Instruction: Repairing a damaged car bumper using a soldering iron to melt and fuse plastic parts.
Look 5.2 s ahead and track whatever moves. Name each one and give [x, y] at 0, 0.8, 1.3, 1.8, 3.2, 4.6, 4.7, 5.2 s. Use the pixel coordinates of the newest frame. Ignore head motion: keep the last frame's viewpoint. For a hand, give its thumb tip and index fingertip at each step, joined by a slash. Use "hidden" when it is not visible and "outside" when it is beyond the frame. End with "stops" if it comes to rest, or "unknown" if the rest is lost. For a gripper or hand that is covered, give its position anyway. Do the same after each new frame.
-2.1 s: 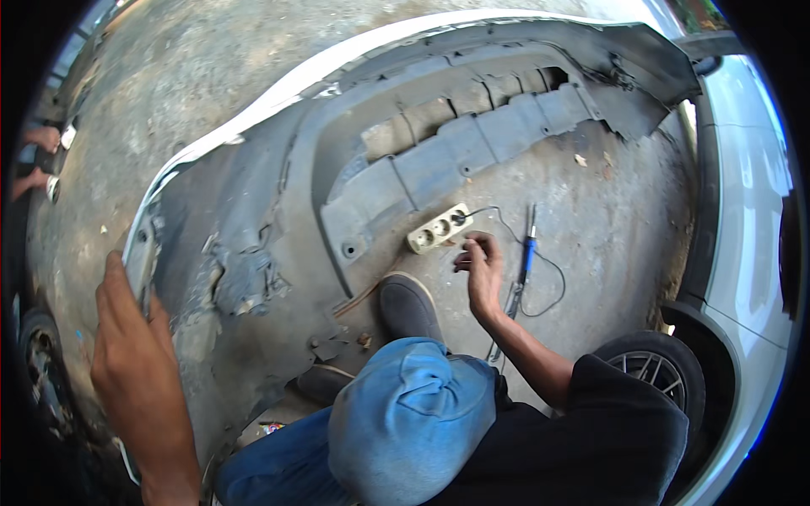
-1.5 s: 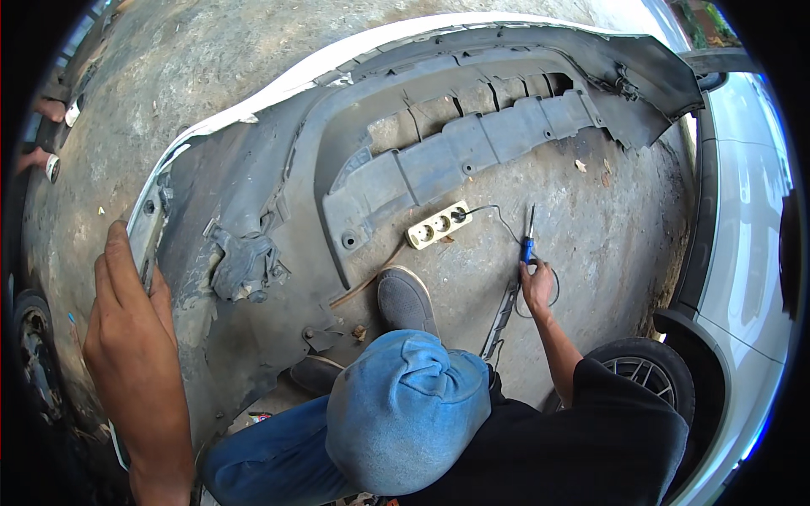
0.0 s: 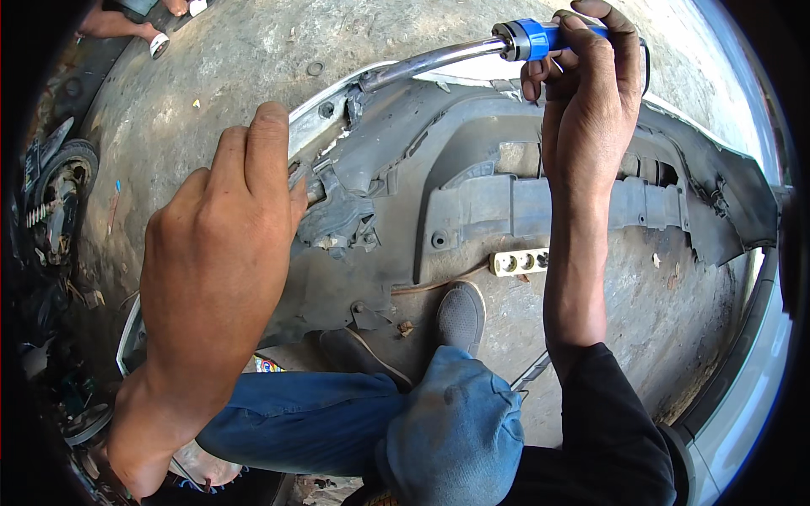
blue-handled soldering iron: [521, 39] [522, 45] [522, 43] [522, 40] [545, 79] [548, 98] [541, 99] [535, 100]
right hand: [584, 16]/[583, 5] [595, 39]/[594, 22] [593, 20]/[599, 16] [590, 16]/[595, 8] [614, 89]/[627, 80] [614, 116]/[625, 107] [611, 118]/[623, 107] [607, 124]/[625, 109]

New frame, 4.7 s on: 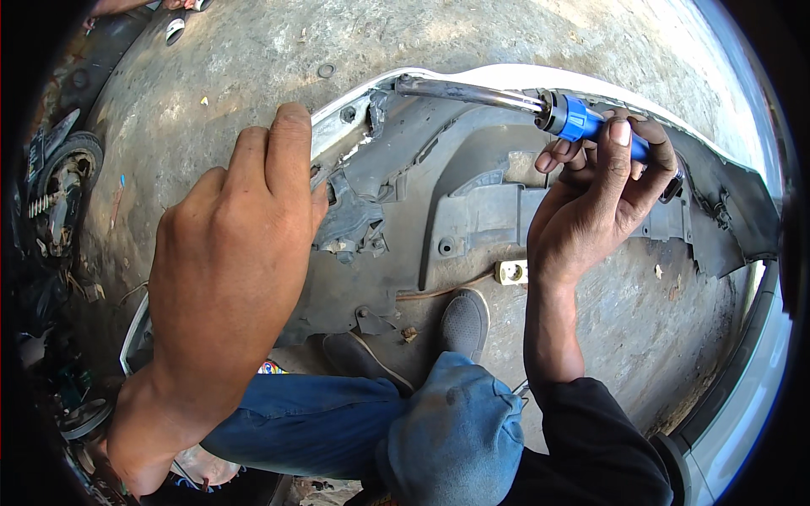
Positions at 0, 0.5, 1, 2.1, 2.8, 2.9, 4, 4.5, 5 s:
blue-handled soldering iron: [558, 114] [554, 116] [552, 140] [542, 158] [539, 158] [539, 158] [545, 154] stops
right hand: [626, 136]/[637, 124] [623, 142]/[639, 127] [613, 177]/[645, 170] [593, 210]/[626, 206] [590, 210]/[622, 203] [589, 210]/[621, 203] [594, 201]/[624, 197] stops

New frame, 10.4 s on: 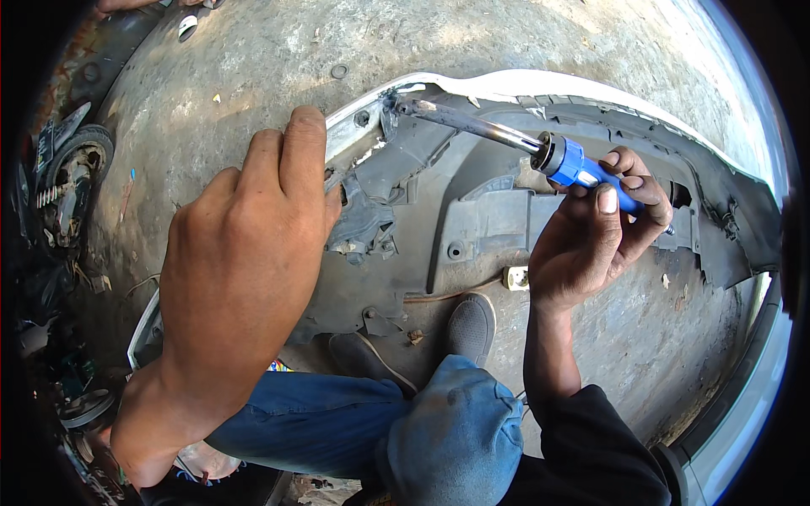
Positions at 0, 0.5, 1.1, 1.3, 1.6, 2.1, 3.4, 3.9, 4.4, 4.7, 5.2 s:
blue-handled soldering iron: [553, 154] [562, 122] [582, 84] [625, 149] [586, 273] [616, 332] [537, 78] [532, 78] [540, 78] [545, 80] [568, 93]
white car bumper with gray inner side: [467, 187] [471, 196] [465, 197] [459, 197] [458, 192] [490, 191] [462, 184] [458, 187] stops
right hand: [605, 193]/[635, 187] [628, 168]/[657, 144] [653, 120]/[655, 76] [668, 180]/[668, 146] [620, 276]/[621, 257] [636, 338]/[634, 331] [610, 73]/[622, 76] [608, 72]/[620, 78] [618, 76]/[631, 77] [622, 79]/[637, 81] [644, 102]/[659, 103]

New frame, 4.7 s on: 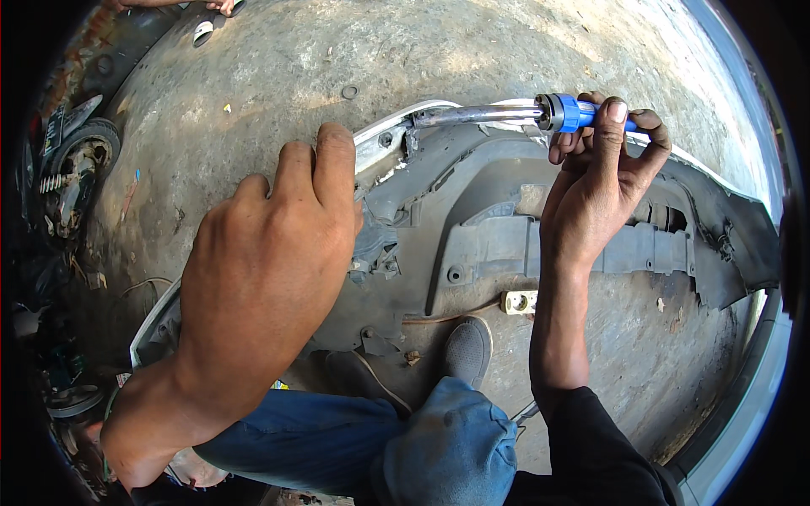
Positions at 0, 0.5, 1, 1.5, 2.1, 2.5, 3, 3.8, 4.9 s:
blue-handled soldering iron: [551, 113] [570, 125] [599, 183] [578, 159] [566, 144] [564, 142] [565, 145] [562, 142] [558, 143]
right hand: [621, 112]/[634, 113] [641, 134]/[655, 133] [648, 196]/[662, 181] [631, 171]/[669, 162] [613, 161]/[667, 151] [604, 161]/[662, 152] [606, 169]/[660, 158] [602, 170]/[657, 162] [594, 162]/[642, 160]

